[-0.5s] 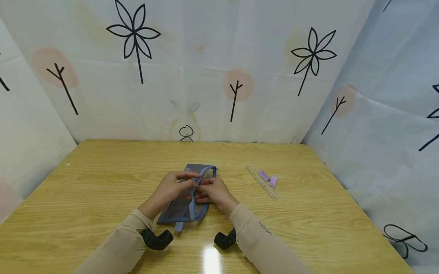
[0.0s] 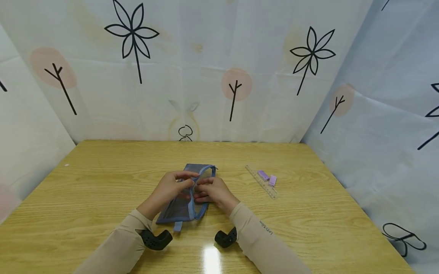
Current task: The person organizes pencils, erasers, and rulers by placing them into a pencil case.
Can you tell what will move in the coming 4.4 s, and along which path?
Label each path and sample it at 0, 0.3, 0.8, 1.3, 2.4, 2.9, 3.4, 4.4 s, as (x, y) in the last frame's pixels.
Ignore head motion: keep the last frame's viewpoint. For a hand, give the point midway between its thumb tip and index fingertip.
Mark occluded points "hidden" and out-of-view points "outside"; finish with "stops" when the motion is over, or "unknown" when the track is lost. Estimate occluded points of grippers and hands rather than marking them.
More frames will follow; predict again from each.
right hand: (194, 185) (199, 183) (235, 160) (259, 163) (259, 178) (259, 179) (257, 180) (254, 180)

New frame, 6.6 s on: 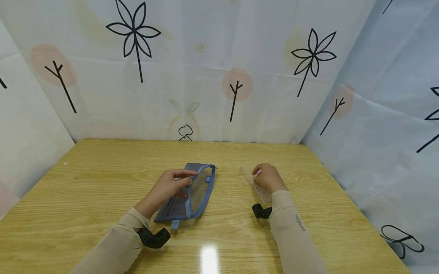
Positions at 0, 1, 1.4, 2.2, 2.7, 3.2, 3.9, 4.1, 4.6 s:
clear plastic ruler: (254, 184) (244, 185) (242, 184) (232, 187) (227, 189) (222, 193) (212, 192) (208, 191) (201, 192)
right hand: (254, 178) (245, 178) (243, 178) (234, 182) (228, 183) (223, 187) (213, 187) (212, 186) (206, 186)

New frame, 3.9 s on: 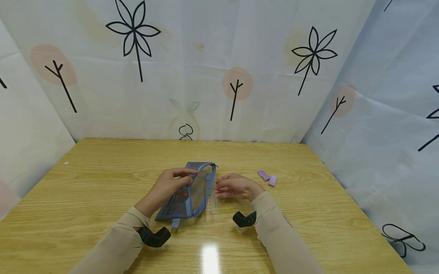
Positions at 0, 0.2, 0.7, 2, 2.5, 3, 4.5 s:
clear plastic ruler: (212, 191) (209, 190) (201, 191) (197, 191) (195, 191) hidden hidden
right hand: (214, 186) (213, 185) (206, 185) (198, 186) (198, 188) (199, 182) (260, 168)

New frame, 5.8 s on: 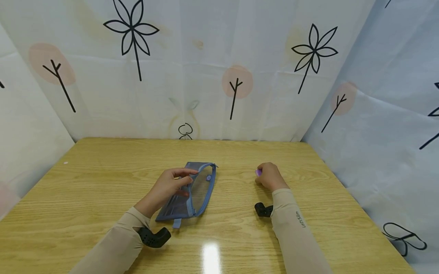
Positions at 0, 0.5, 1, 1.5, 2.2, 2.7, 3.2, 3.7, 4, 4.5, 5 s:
purple eraser: (259, 173) (256, 173) (254, 169) (252, 169) (249, 169) (246, 168) (242, 169) (239, 170) (236, 170) (234, 171) (231, 171)
right hand: (257, 175) (253, 172) (252, 169) (250, 170) (246, 171) (244, 169) (240, 169) (236, 170) (234, 171) (232, 172) (230, 172)

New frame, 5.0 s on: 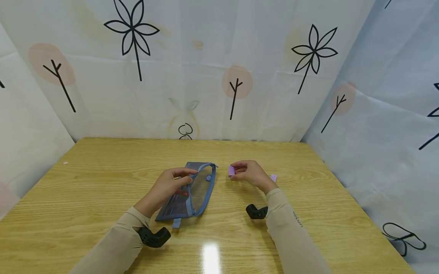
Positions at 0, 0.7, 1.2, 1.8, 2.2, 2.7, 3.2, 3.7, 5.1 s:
purple eraser: (231, 171) (228, 172) (220, 174) (212, 178) (206, 178) (201, 178) stops
right hand: (230, 172) (226, 174) (218, 176) (211, 179) (206, 179) (200, 179) (199, 181) (200, 181) (251, 162)

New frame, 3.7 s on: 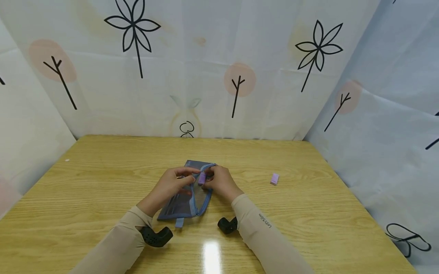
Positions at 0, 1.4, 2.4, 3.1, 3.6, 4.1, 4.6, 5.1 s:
light purple eraser: (274, 179) (274, 179) (275, 178) (272, 178) (268, 176) (263, 177) (257, 176) (252, 176)
right hand: (201, 180) (253, 161) (271, 179) (270, 179) (265, 178) (259, 179) (253, 179) (248, 179)

